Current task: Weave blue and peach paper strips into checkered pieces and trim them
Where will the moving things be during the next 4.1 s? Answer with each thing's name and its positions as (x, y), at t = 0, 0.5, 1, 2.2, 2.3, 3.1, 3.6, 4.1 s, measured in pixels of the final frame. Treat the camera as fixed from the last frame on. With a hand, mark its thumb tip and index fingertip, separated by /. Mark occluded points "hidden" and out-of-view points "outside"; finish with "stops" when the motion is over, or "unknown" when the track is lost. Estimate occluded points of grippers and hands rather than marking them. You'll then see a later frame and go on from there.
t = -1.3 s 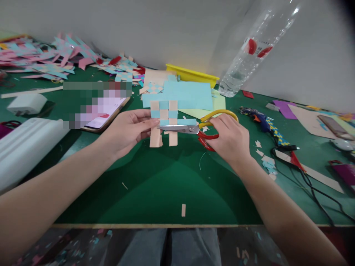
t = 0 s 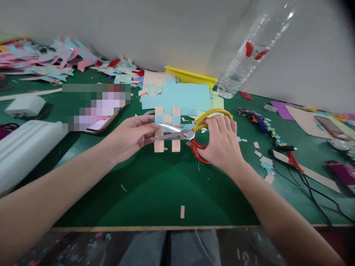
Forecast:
left hand: (162, 127)/(163, 123) (164, 128)/(166, 121) (163, 130)/(167, 120) (161, 128)/(167, 117) (161, 128)/(167, 116) (160, 126)/(166, 112) stops
right hand: (194, 139)/(202, 126) (200, 136)/(204, 126) (201, 136)/(205, 131) (200, 136)/(205, 129) (200, 135)/(205, 129) (204, 133)/(208, 125) stops

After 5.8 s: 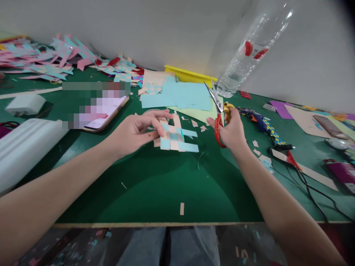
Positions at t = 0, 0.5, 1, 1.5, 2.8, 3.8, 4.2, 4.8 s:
scissors with yellow and red handles: (220, 112) (216, 114) (211, 116) (205, 123) (205, 131) (206, 131) (207, 128) (207, 121)
blue and peach woven paper piece: (174, 137) (176, 144) (177, 144) (174, 142) (174, 143) (178, 141) (178, 139) (161, 127)
left hand: (163, 133)/(163, 140) (170, 141)/(169, 131) (168, 151)/(172, 141) (167, 145)/(163, 137) (162, 141)/(163, 141) (168, 141)/(168, 132) (168, 142)/(166, 144) (158, 124)/(155, 111)
right hand: (210, 120)/(221, 109) (207, 121)/(219, 114) (205, 124)/(214, 115) (210, 127)/(212, 119) (218, 131)/(212, 128) (217, 130)/(212, 128) (217, 130)/(214, 126) (200, 133)/(209, 119)

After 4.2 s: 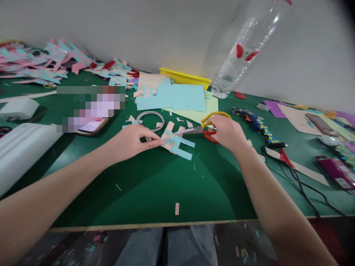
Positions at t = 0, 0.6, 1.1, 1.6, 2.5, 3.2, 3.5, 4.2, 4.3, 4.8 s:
scissors with yellow and red handles: (202, 129) (201, 122) (188, 134) (186, 136) (187, 134) (194, 126) (193, 127) (190, 130) stops
blue and peach woven paper piece: (172, 140) (155, 128) (158, 129) (159, 130) (160, 130) (155, 127) (156, 124) (156, 120) stops
left hand: (163, 143)/(161, 145) (153, 126)/(149, 113) (151, 124)/(149, 122) (152, 125)/(151, 121) (153, 125)/(153, 127) (150, 121)/(152, 124) (154, 124)/(155, 126) (152, 123)/(154, 123) (153, 124)/(154, 123) (150, 121)/(155, 119)
right hand: (211, 130)/(209, 127) (195, 133)/(204, 120) (185, 143)/(192, 127) (187, 144)/(192, 132) (189, 140)/(195, 134) (188, 135)/(199, 121) (189, 134)/(199, 122) (193, 136)/(197, 125) stops

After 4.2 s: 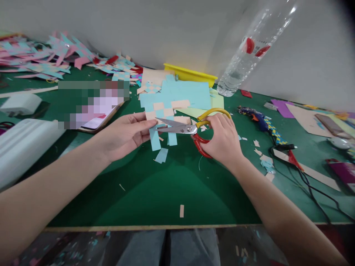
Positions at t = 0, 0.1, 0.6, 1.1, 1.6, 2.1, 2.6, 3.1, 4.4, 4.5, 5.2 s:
blue and peach woven paper piece: (161, 118) (161, 118) (162, 116) (165, 116) (165, 116) (165, 116) (165, 116) (165, 114) (172, 120) stops
left hand: (157, 121)/(159, 121) (157, 122)/(159, 121) (155, 119)/(160, 117) (156, 124)/(164, 115) (157, 124)/(164, 113) (157, 124)/(164, 110) (158, 124)/(164, 113) (157, 124)/(163, 114) (161, 127)/(161, 124) (161, 128)/(161, 124) (159, 125)/(165, 122)

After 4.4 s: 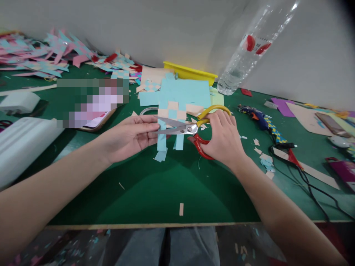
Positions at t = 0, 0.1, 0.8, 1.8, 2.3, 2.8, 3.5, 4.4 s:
right hand: (193, 135)/(203, 124) (194, 135)/(203, 124) (193, 136)/(203, 126) (194, 133)/(205, 118) (199, 130)/(207, 118) (201, 128)/(208, 117) (205, 126)/(209, 119) (204, 127)/(209, 122)

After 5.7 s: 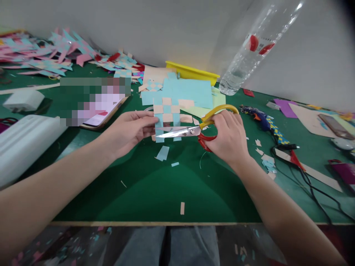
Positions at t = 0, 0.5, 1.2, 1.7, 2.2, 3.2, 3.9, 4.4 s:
blue and peach woven paper piece: (168, 114) (166, 113) (173, 117) stops
left hand: (160, 119)/(159, 119) (159, 118)/(159, 119) (163, 122)/(164, 123) (163, 123)/(163, 123) (165, 124)/(168, 126) (165, 123)/(166, 124) (164, 123)/(166, 125) (164, 122)/(169, 123)
right hand: (204, 129)/(208, 123) (202, 132)/(206, 125) (196, 133)/(207, 117) (200, 132)/(209, 118) (201, 135)/(206, 119) (198, 135)/(207, 121) (200, 132)/(207, 125) (199, 132)/(207, 126)

